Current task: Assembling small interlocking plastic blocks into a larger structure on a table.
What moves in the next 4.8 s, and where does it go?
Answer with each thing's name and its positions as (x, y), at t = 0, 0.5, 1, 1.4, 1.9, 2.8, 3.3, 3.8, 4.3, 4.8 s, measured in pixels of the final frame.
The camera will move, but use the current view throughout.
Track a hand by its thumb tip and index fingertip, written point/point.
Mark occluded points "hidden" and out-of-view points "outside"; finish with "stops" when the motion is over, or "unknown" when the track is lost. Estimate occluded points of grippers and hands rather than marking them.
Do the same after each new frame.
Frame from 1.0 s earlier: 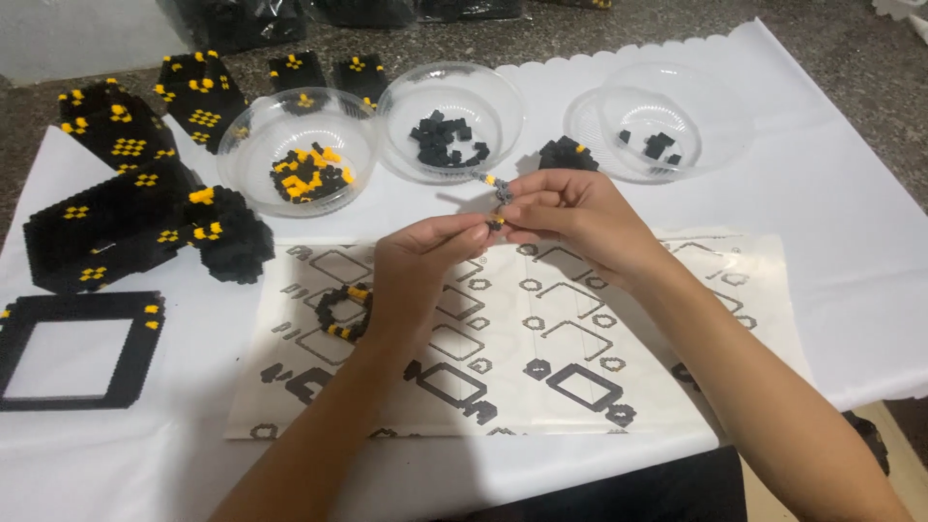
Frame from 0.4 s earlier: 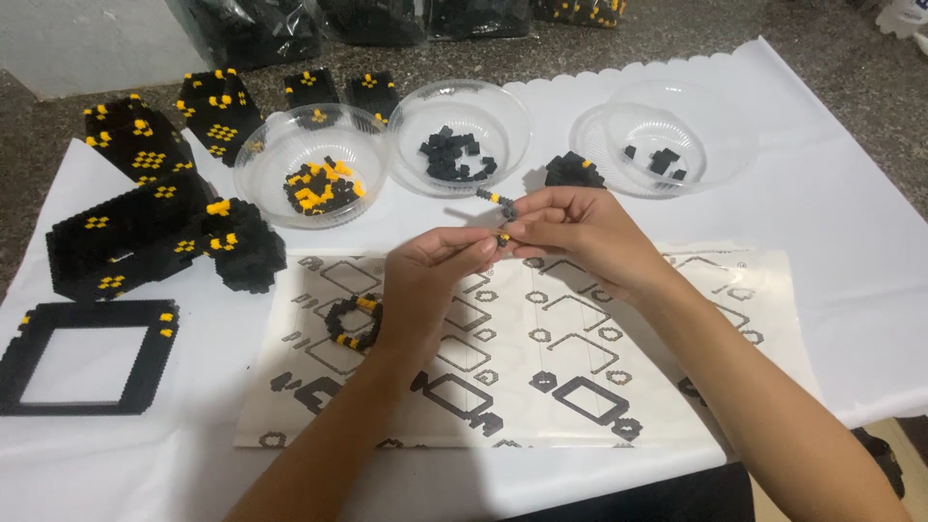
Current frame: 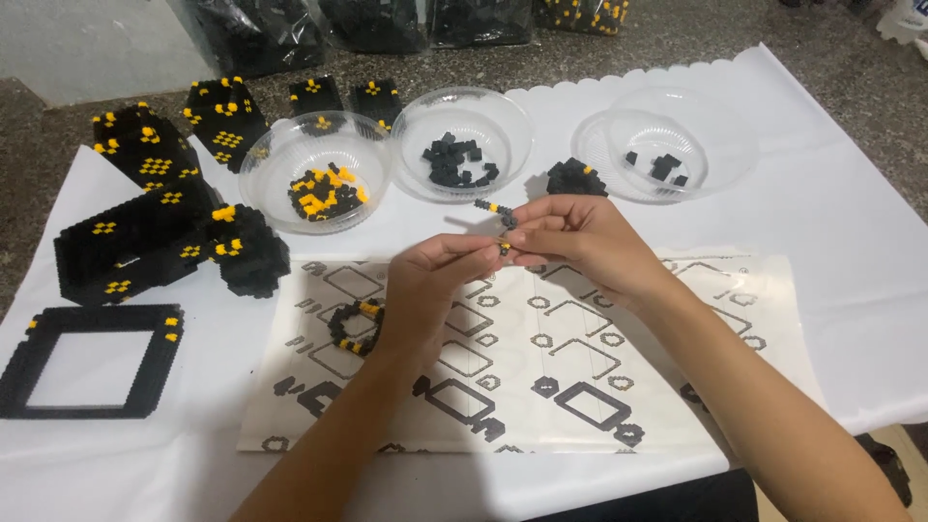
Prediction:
small black and yellow block strip: (508, 225) (507, 228) (507, 229) (506, 230) (516, 236) (504, 294) stops
small white plastic hammer: (470, 222) (470, 222) (470, 222) (470, 222) (476, 235) (494, 292) (497, 297) (503, 292) (496, 304) (502, 307)
left hand: (497, 251)/(492, 241) (498, 254)/(494, 243) (492, 254)/(492, 243) (495, 256)/(492, 245) (464, 260)/(458, 235) (457, 344)/(464, 305) (450, 349)/(469, 296) (454, 346)/(477, 292) (443, 359)/(468, 303) (440, 364)/(475, 306)
right hand: (516, 240)/(507, 225) (517, 244)/(508, 228) (515, 245)/(508, 228) (513, 248)/(508, 226) (523, 248)/(512, 211) (507, 287)/(494, 282) (509, 287)/(490, 275) (513, 287)/(492, 272) stops

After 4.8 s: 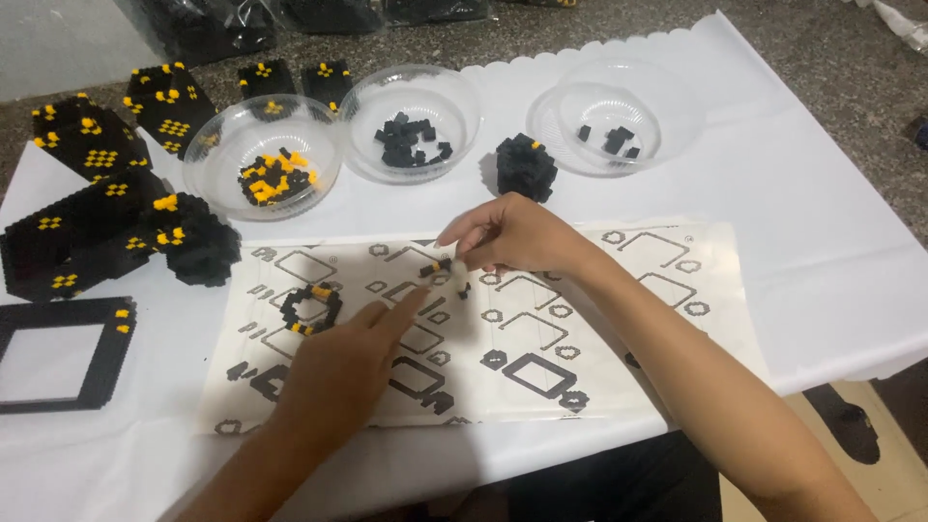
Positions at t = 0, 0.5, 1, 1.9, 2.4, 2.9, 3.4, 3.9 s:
small black and yellow block strip: (455, 271) (458, 270) (452, 271) (450, 277) (448, 277) (433, 282) stops
small white plastic hammer: (444, 281) (428, 263) (407, 265) (424, 263) (409, 275) (222, 277) (253, 273) (304, 323)
left hand: (391, 340)/(423, 282) (387, 308)/(404, 260) (377, 312)/(399, 269) (388, 318)/(406, 271) (377, 345)/(393, 284) (189, 324)/(243, 323) (233, 337)/(258, 331) (280, 374)/(280, 351)
right hand: (463, 262)/(442, 250) (461, 264)/(450, 249) (461, 279)/(443, 250) (458, 303)/(440, 255) (460, 294)/(425, 250) (445, 300)/(416, 254) (435, 298)/(403, 265) (430, 276)/(412, 261)

